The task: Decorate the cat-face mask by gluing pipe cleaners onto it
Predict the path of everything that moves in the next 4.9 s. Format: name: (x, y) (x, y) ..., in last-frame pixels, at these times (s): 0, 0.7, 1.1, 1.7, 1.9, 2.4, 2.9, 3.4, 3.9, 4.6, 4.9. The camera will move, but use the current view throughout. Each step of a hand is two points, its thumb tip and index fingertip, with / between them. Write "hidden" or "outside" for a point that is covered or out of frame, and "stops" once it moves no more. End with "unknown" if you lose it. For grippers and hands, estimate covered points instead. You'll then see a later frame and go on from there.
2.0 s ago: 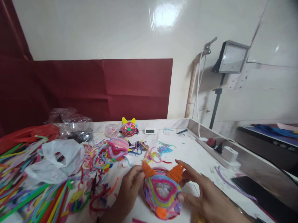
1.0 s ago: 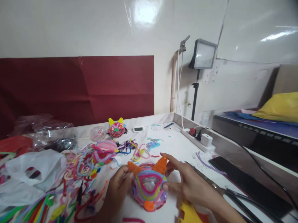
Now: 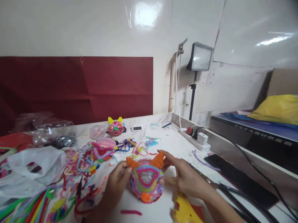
left hand: (132, 168)/(131, 171) (131, 168)/(131, 171) (132, 168)/(131, 172) (131, 168)/(131, 171) (131, 168)/(131, 172) (132, 169)/(131, 173) (131, 169)/(131, 173) (131, 168)/(132, 171) (128, 166)/(132, 161) (139, 191)/(139, 161) (143, 200)/(142, 163)
right hand: (160, 180)/(157, 153) (159, 179)/(157, 155) (159, 171)/(157, 153) (156, 170)/(155, 162) (156, 171)/(157, 164) (158, 172)/(157, 165) (156, 171)/(155, 162) (156, 170)/(154, 159) (157, 167)/(154, 158) (159, 161)/(154, 156) (161, 157)/(154, 156)

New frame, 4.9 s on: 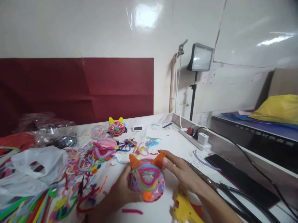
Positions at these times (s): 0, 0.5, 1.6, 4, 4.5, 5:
right hand: (161, 157)/(155, 156) (166, 152)/(159, 149) (167, 151)/(160, 148) (163, 183)/(154, 167) (156, 184)/(151, 165) (154, 182)/(150, 167)

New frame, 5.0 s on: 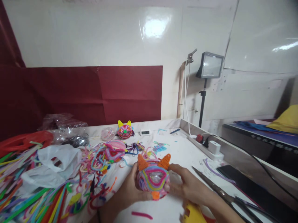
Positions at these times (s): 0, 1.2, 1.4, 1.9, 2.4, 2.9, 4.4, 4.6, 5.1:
cat-face mask with orange ears: (153, 178) (154, 178) (154, 178) (153, 177) (153, 177) (153, 177) (153, 177) (153, 176) (132, 163)
left hand: (154, 198)/(150, 164) (142, 168)/(140, 168) (142, 169)/(140, 169) (142, 169)/(140, 171) (142, 169)/(139, 171) (142, 169)/(140, 168) (153, 196)/(145, 165) (154, 194)/(145, 163) (130, 178)/(123, 151)
right hand: (164, 186)/(159, 171) (165, 186)/(162, 173) (166, 187)/(162, 173) (165, 186)/(162, 173) (164, 185)/(162, 176) (164, 183)/(160, 174) (164, 184)/(162, 177) (163, 182)/(163, 175) (141, 169)/(140, 163)

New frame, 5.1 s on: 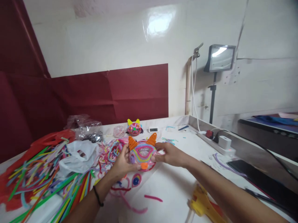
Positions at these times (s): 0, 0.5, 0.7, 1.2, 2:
cat-face mask with orange ears: (142, 154) (129, 160) stops
left hand: (142, 166)/(134, 145) (128, 170)/(121, 153) (128, 172)/(121, 154) (126, 169)/(120, 153) (123, 169)/(115, 152)
right hand: (151, 158)/(149, 154) (135, 159)/(135, 157) (134, 160)/(134, 158) unknown

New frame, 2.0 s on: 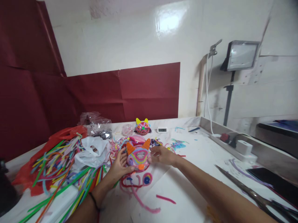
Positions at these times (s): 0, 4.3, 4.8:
left hand: (135, 166)/(126, 149) (106, 179)/(103, 184) (109, 177)/(99, 184)

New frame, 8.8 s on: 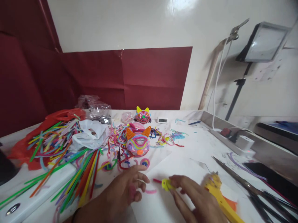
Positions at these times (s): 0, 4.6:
left hand: (144, 168)/(146, 170) (124, 146)/(124, 141)
right hand: (174, 184)/(168, 181) (152, 156)/(155, 160)

